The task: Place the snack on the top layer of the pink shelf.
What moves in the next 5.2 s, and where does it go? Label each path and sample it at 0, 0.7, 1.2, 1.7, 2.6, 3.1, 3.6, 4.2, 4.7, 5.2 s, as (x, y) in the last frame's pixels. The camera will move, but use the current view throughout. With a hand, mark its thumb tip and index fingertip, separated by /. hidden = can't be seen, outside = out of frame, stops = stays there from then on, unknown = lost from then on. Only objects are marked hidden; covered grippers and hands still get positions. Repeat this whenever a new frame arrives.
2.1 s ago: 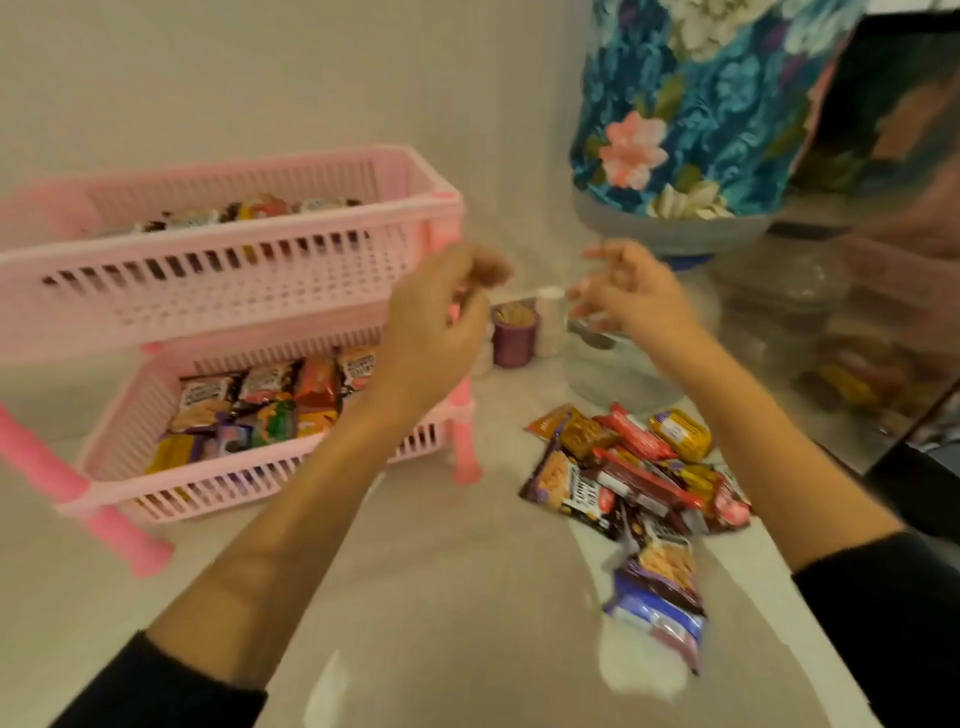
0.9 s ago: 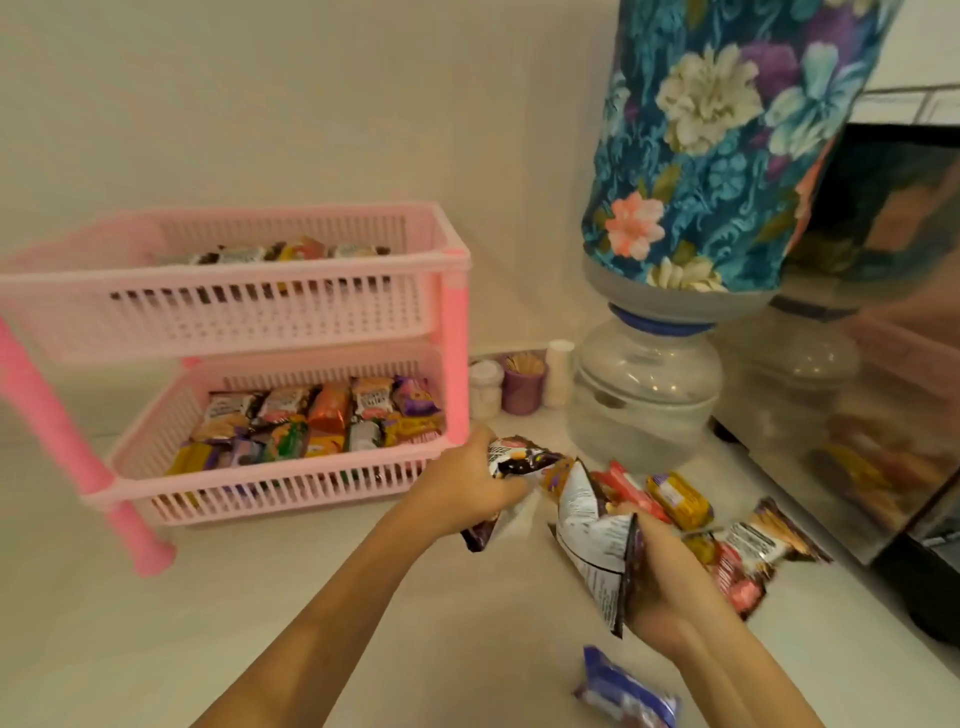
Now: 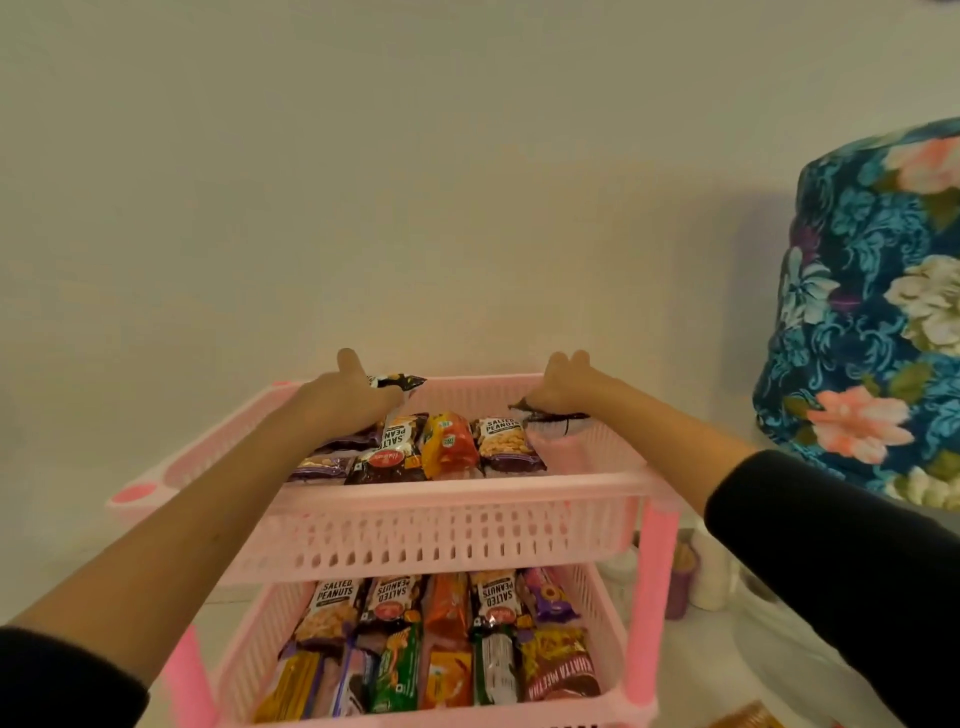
salted peanuts packet: (382, 393) (389, 410) (404, 419) (376, 432) (278, 489) (274, 498) (269, 507) stops
salted peanuts packet: (552, 416) (556, 442) (557, 443) (564, 425) (366, 481) (358, 492) (349, 504) stops
left hand: (395, 392)/(348, 362) (395, 409)/(356, 382) (417, 416)/(385, 388) (395, 422)/(355, 387) (300, 422)/(289, 398) unknown
right hand: (528, 396)/(555, 368) (536, 430)/(528, 418) (524, 443)/(536, 421) (533, 417)/(542, 376) (322, 447)/(354, 430) unknown

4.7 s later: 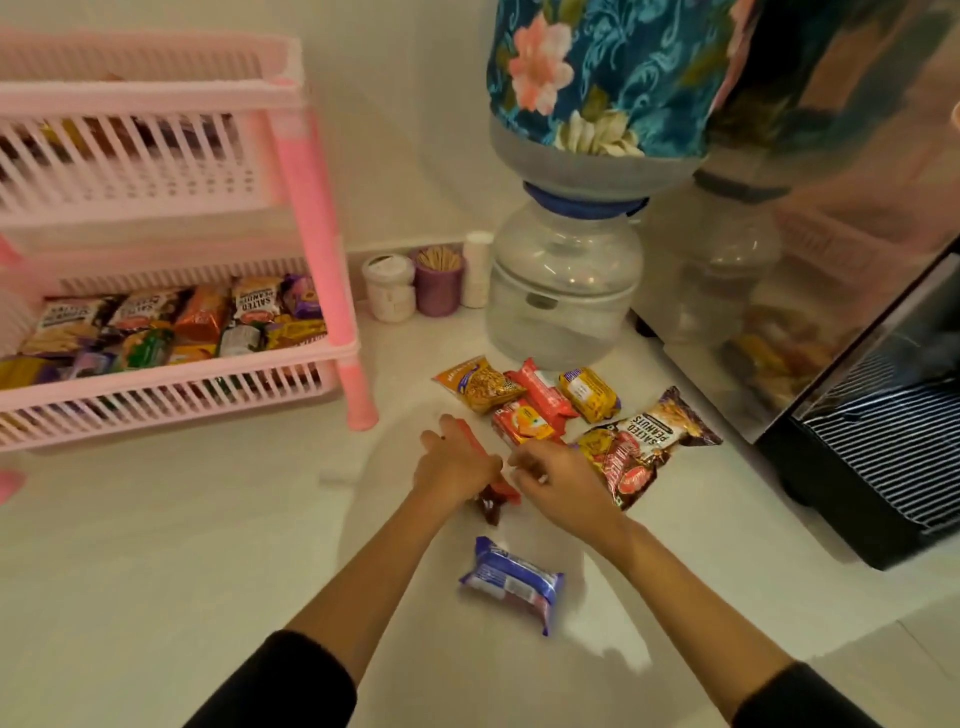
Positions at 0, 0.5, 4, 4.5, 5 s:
blue biscuit packet: (513, 582) (525, 585) hidden (254, 120) (254, 120)
red and brown biscuit packet: (483, 470) (437, 487) hidden (29, 188) (29, 188)
left hand: (498, 459)/(448, 426) (443, 455)/(451, 460) unknown
right hand: (515, 472)/(509, 463) (497, 601)/(500, 543) unknown

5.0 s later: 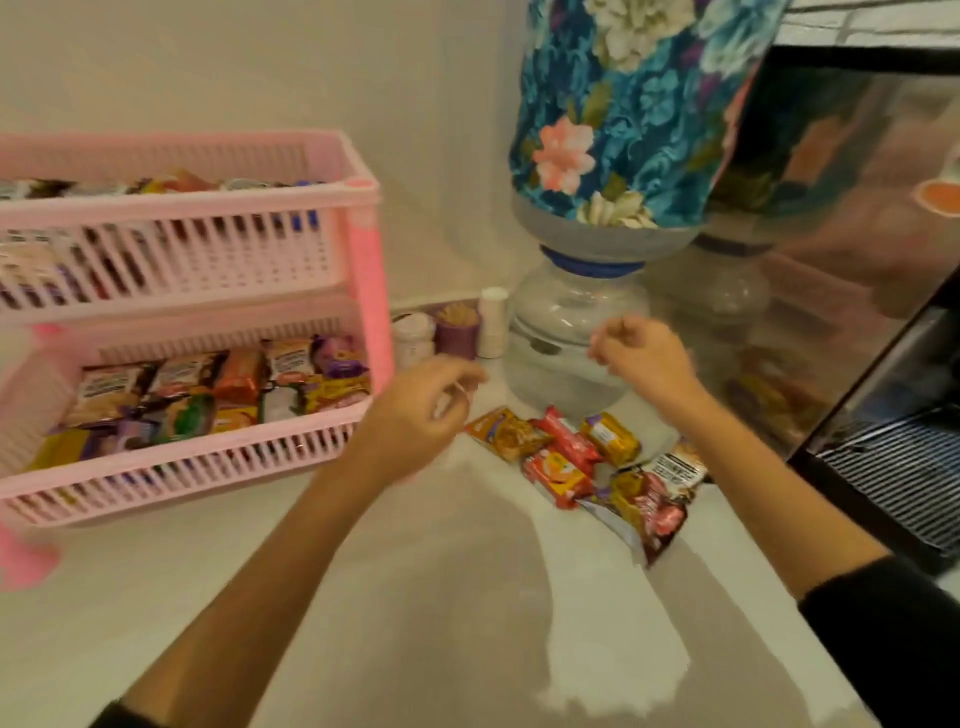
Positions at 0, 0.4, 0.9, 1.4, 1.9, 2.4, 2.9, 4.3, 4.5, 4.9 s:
red and orange biscuit packet: (557, 474) (557, 474) (557, 474) (575, 487) (541, 468) (493, 390) (219, 180) hidden (221, 263) (214, 240)
yellow biscuit packet: (610, 437) (610, 437) (610, 437) (616, 441) (583, 420) (565, 477) (512, 256) hidden (289, 251) (282, 238)
slim red biscuit packet: (570, 440) (570, 440) (570, 440) (570, 440) (570, 440) (593, 459) (538, 213) hidden (321, 234) (311, 237)
orange masala peanuts packet: (506, 434) (507, 432) (489, 468) (475, 495) stops
maroon and yellow snack packet: (642, 510) (637, 501) (641, 553) (642, 527) stops
left hand: (472, 400)/(490, 383) (548, 422)/(542, 420) (512, 491)/(514, 450) (574, 461)/(538, 443) (568, 463)/(527, 454) (503, 357)/(489, 346) (258, 130)/(236, 160) unknown
right hand: (600, 354)/(596, 359) (611, 540)/(613, 486) (615, 497)/(632, 474) (613, 448)/(633, 429) (571, 430)/(590, 428) (547, 466)/(565, 436) (477, 242)/(488, 241) unknown

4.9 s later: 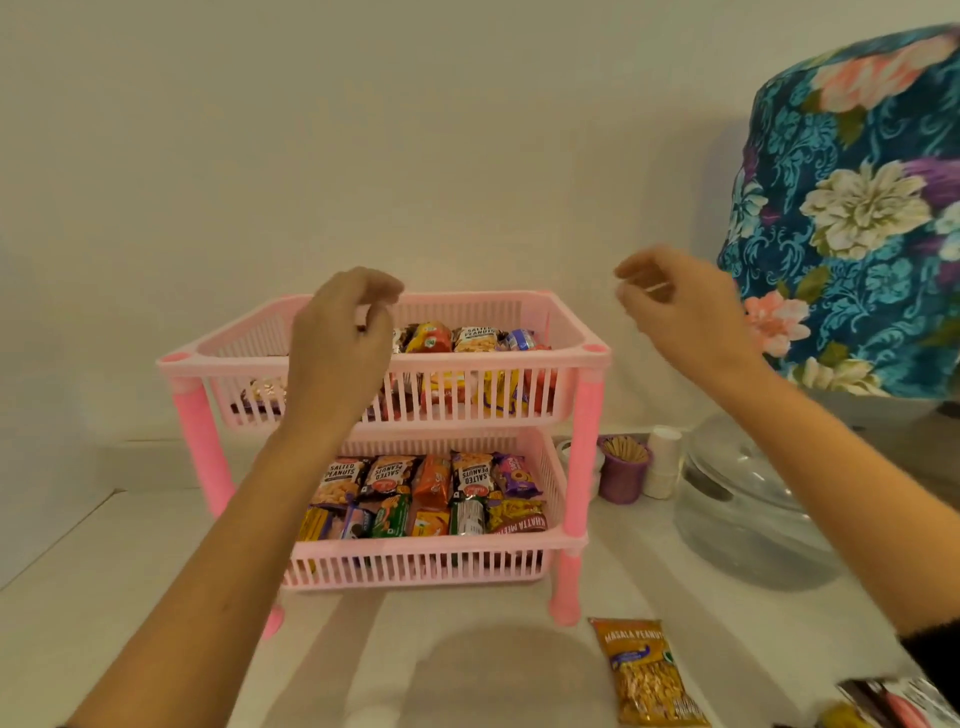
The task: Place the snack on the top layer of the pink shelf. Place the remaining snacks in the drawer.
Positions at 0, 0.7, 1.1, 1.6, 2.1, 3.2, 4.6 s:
orange masala peanuts packet: (646, 671) (646, 671) (646, 671) (646, 671) (646, 671) (646, 671) outside
left hand: (377, 300)/(399, 282) outside outside outside outside unknown
right hand: (623, 284)/(618, 270) outside outside outside outside outside outside

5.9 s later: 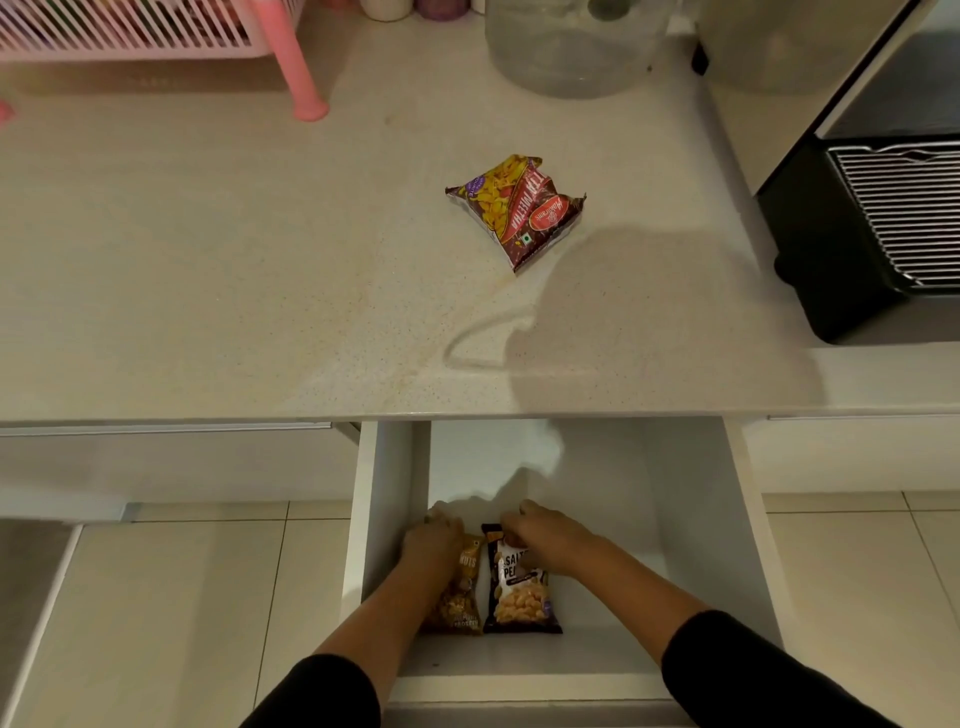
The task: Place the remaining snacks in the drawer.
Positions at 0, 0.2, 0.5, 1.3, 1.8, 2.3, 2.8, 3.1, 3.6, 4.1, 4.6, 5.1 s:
maroon and yellow snack packet: (518, 207) (518, 207) (518, 207) (516, 223) (544, 463) (614, 579) (605, 597) (600, 593) (596, 613) outside outside hidden
white drawer: (562, 600) (562, 600) (562, 600) (562, 600) (562, 600) (562, 600) (562, 600) (562, 600) (562, 600) (576, 608) (559, 584) (556, 473)
left hand: (452, 569)/(449, 519) (441, 563)/(445, 538) (437, 588)/(443, 573) (395, 310)/(390, 276) (387, 310)/(387, 273) (379, 309)/(381, 272) (385, 310)/(386, 272) (387, 310)/(389, 274) (391, 332)/(393, 295) outside/(529, 700) (525, 682)/(499, 617) (512, 487)/(480, 380)
right hand: (525, 567)/(516, 537) (530, 559)/(521, 538) (474, 406)/(497, 404) (520, 253)/(554, 238) (602, 469)/(612, 403) (619, 533)/(584, 525) (597, 591)/(580, 535) (589, 569)/(587, 518) (582, 527)/(595, 503) (592, 691)/(597, 703) (541, 636)/(591, 568) (541, 487)/(596, 383)

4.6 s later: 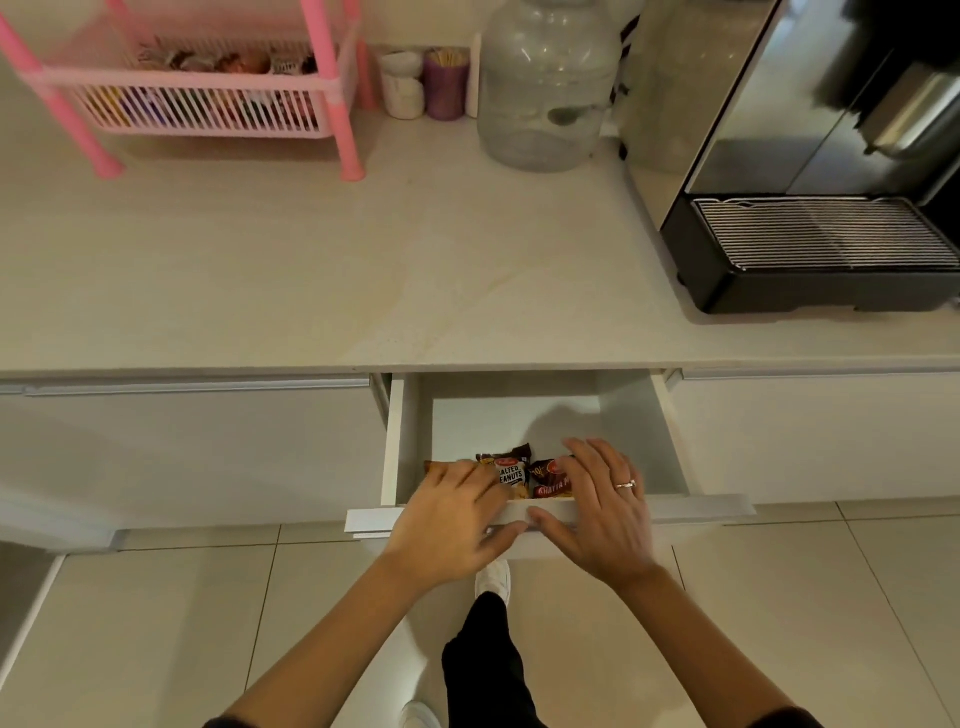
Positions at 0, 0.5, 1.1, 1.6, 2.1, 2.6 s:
white drawer: (543, 473) (538, 388) (530, 376) (496, 382) hidden hidden
left hand: (523, 515)/(502, 488) (509, 401)/(484, 336) (492, 378)/(496, 314) (355, 274)/(348, 249) (159, 251)/(159, 228) (141, 249)/(131, 216)
right hand: (532, 496)/(564, 452) (529, 405)/(563, 338) (531, 370)/(538, 320) (436, 281)/(460, 249) (325, 249)/(358, 222) (311, 251)/(349, 223)

